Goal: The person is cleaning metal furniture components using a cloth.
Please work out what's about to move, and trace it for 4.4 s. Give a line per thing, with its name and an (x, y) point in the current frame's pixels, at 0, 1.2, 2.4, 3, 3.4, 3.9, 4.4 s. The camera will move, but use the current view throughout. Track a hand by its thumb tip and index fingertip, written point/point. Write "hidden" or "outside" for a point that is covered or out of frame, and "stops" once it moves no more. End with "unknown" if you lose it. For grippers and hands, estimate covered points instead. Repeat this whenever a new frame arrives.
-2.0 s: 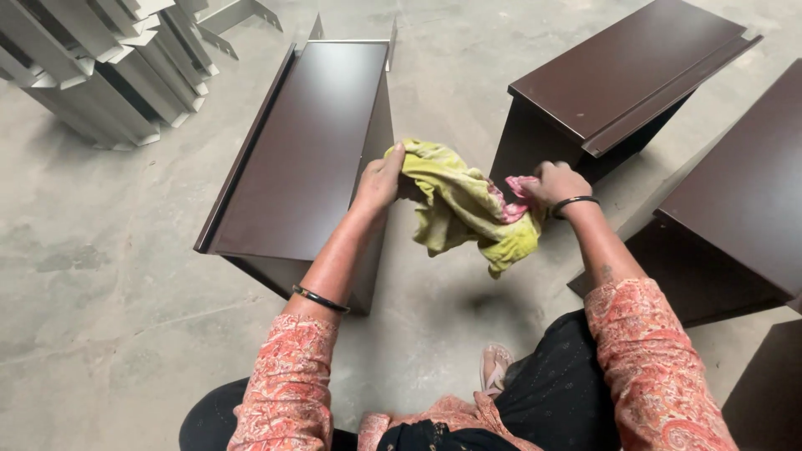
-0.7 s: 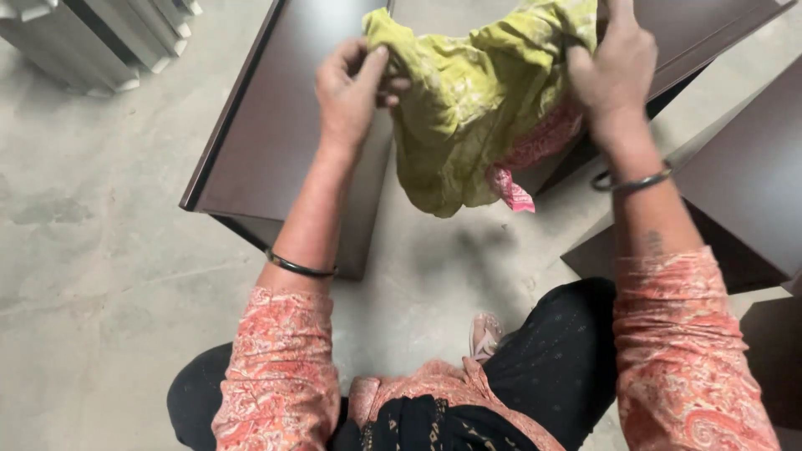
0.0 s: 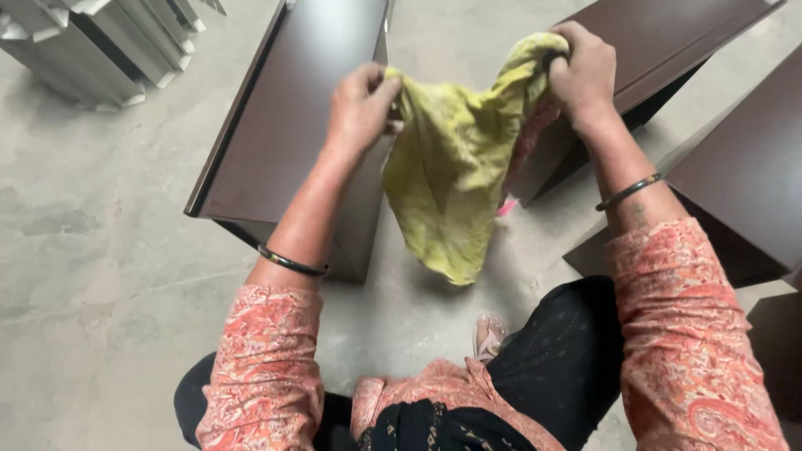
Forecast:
yellow and pink cleaning cloth: (457, 163) (446, 159) (451, 190) (382, 134) (316, 178) (275, 217) (341, 28)
left hand: (398, 83)/(400, 90) (386, 155)/(371, 151) (417, 165)/(449, 162) (243, 208)/(256, 197) (198, 222)/(202, 216) (216, 223)/(190, 205) (284, 245)/(244, 205)
right hand: (553, 65)/(538, 47) (515, 79)/(490, 67) (491, 186)/(456, 203) (399, 104)/(393, 100) (317, 144)/(319, 98) (259, 261)/(231, 221) (309, 47)/(315, 19)

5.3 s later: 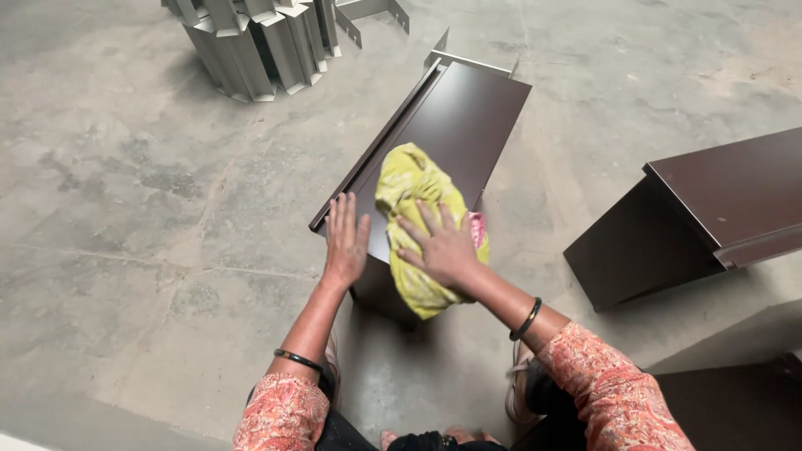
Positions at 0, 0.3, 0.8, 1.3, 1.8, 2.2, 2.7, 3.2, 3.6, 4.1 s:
yellow and pink cleaning cloth: (426, 229) (383, 224) (434, 102) (499, 104) (456, 190) (439, 257) (432, 244) (544, 173) (493, 132) (506, 53)
dark brown metal drawer: (426, 182) (426, 182) (426, 182) (426, 182) (426, 182) (426, 182) (427, 181) (449, 211) (442, 198) (450, 158)
left hand: (370, 221)/(351, 196) (360, 211)/(340, 187) (403, 221)/(375, 187) (414, 227)/(385, 188) (416, 229)/(390, 198) (358, 206)/(332, 193) (326, 201)/(342, 204) (384, 146)/(399, 157) (384, 63)/(395, 78) (390, 138)/(392, 135)
right hand: (398, 251)/(399, 213) (361, 248)/(355, 215) (404, 104)/(410, 84) (470, 97)/(484, 79) (427, 205)/(433, 173) (425, 293)/(421, 252) (448, 281)/(428, 261) (578, 165)/(596, 153) (482, 142)/(489, 109) (471, 70)/(493, 28)

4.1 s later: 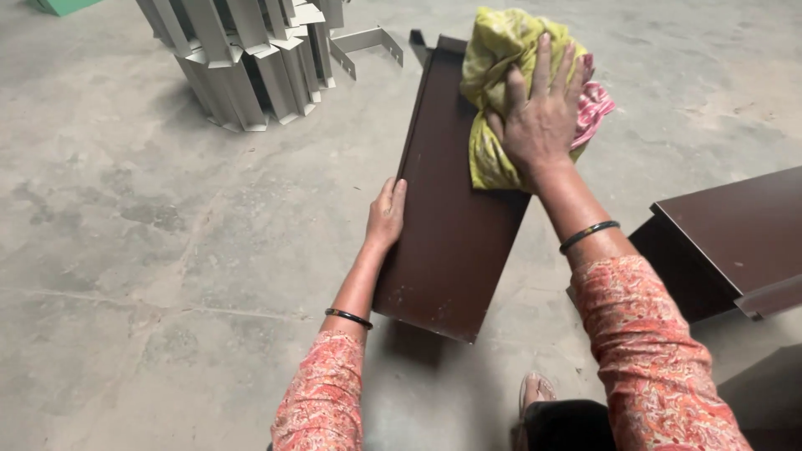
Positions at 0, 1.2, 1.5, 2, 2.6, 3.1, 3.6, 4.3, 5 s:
yellow and pink cleaning cloth: (526, 98) (452, 239) (489, 223) (501, 104) (438, 265) (435, 317) (492, 125) (490, 247) (418, 173)
dark brown metal drawer: (461, 200) (475, 149) (475, 148) (477, 144) (456, 174) (461, 180) (464, 184) (452, 182) (401, 187)
left hand: (399, 182)/(400, 177) (409, 141)/(406, 139) (410, 147)/(411, 153) (405, 145)/(410, 135) (395, 157)/(401, 144) (400, 151)/(403, 138) (400, 149)/(403, 133) (400, 154)/(397, 147) (294, 177)/(295, 184)
right hand: (488, 114)/(513, 72) (410, 258)/(411, 214) (457, 235)/(459, 193) (452, 108)/(469, 61) (393, 270)/(402, 231) (410, 336)/(405, 305) (447, 125)/(474, 80) (458, 248)/(473, 213) (397, 178)/(406, 139)

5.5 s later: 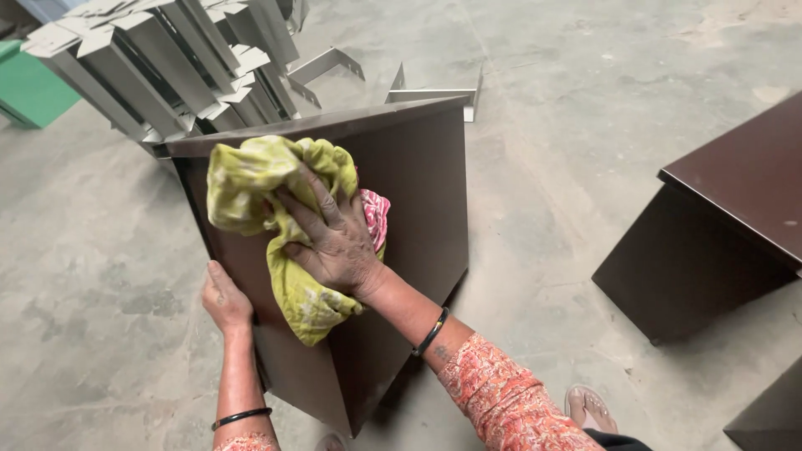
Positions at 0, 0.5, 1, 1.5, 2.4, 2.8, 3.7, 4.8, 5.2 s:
yellow and pink cleaning cloth: (298, 225) (453, 259) (355, 371) (403, 261) (462, 233) (348, 358) (333, 340) (297, 171) (399, 175)
dark brown metal drawer: (338, 244) (315, 253) (311, 255) (314, 255) (315, 256) (315, 261) (309, 251) (334, 273) (320, 278)
left hand: (212, 266)/(232, 280) (189, 296)/(216, 298) (186, 294)/(211, 298) (184, 294)/(212, 311) (181, 302)/(210, 309) (180, 305)/(209, 313) (177, 305)/(208, 312) (198, 291)/(223, 301) (156, 284)/(125, 241)
right hand: (286, 248)/(287, 192) (448, 237)/(461, 230) (338, 379)/(347, 327) (384, 258)/(408, 230) (444, 222)/(468, 201) (325, 372)/(336, 327) (313, 346)/(321, 301) (284, 195)/(290, 127) (379, 189)/(397, 146)

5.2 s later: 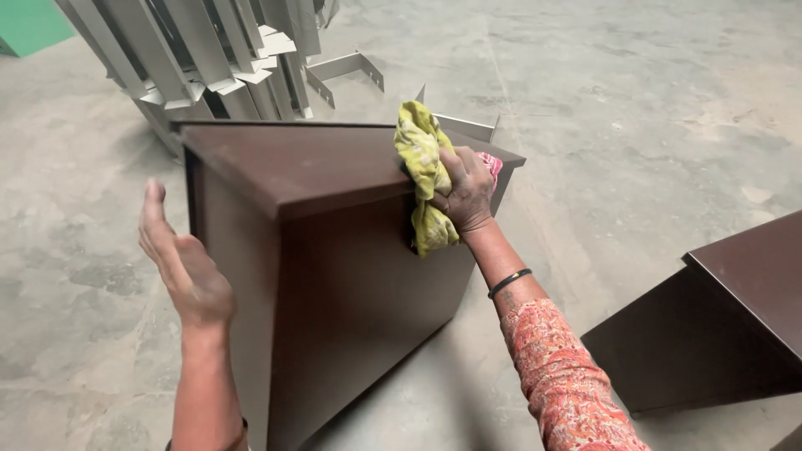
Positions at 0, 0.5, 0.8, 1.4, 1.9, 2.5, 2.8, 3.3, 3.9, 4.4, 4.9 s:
yellow and pink cleaning cloth: (432, 178) (473, 203) (532, 220) (576, 197) (539, 136) (362, 154) (510, 115) (410, 192) (519, 221) (528, 212) (590, 211)
dark brown metal drawer: (345, 263) (331, 258) (338, 223) (373, 211) (420, 237) (400, 262) (391, 252) (405, 255) (389, 245) (398, 234) (398, 236)
left hand: (192, 239)/(163, 192) (166, 199)/(145, 167) (178, 184)/(151, 153) (159, 219)/(152, 199) (223, 321)/(215, 318) (373, 237)/(357, 187) (378, 207)/(340, 138) (360, 215)/(336, 144) (301, 211)/(266, 147) (350, 197)/(317, 130) (329, 202)/(294, 138)
right hand: (411, 188)/(436, 150) (463, 208)/(475, 178) (542, 189)/(536, 191) (556, 186)/(550, 164) (529, 88)/(520, 81) (371, 129)/(387, 111) (532, 70)/(533, 50) (348, 170)/(355, 114) (492, 202)/(493, 183) (521, 187)/(522, 174) (580, 193)/(581, 178)

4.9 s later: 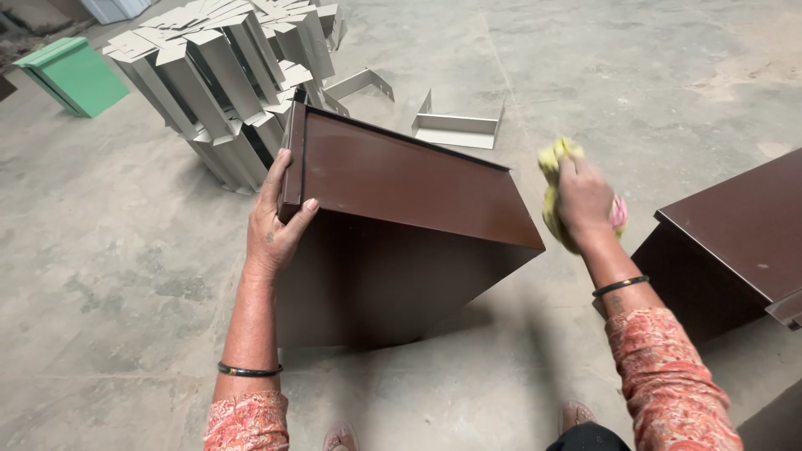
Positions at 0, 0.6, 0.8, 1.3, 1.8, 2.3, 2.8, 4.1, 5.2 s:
yellow and pink cleaning cloth: (570, 194) (406, 183) (389, 162) (410, 164) (537, 250) (540, 280) (567, 299) (458, 214) (462, 155)
dark brown metal drawer: (382, 228) (382, 237) (384, 233) (403, 232) (404, 228) (405, 232) (408, 229) (404, 239) (411, 228)
left hand: (319, 203)/(286, 152) (338, 203)/(304, 151) (344, 202)/(309, 150) (337, 202)/(305, 153) (343, 197)/(316, 147) (336, 197)/(313, 149) (354, 193)/(327, 141) (381, 198)/(359, 138) (335, 218)/(311, 167)
right hand: (559, 177)/(558, 164) (362, 191)/(343, 165) (333, 153)/(326, 132) (365, 141)/(369, 130) (522, 211)/(524, 210) (550, 240)/(538, 246) (563, 268)/(561, 263) (417, 242)/(433, 188) (434, 123)/(440, 108)

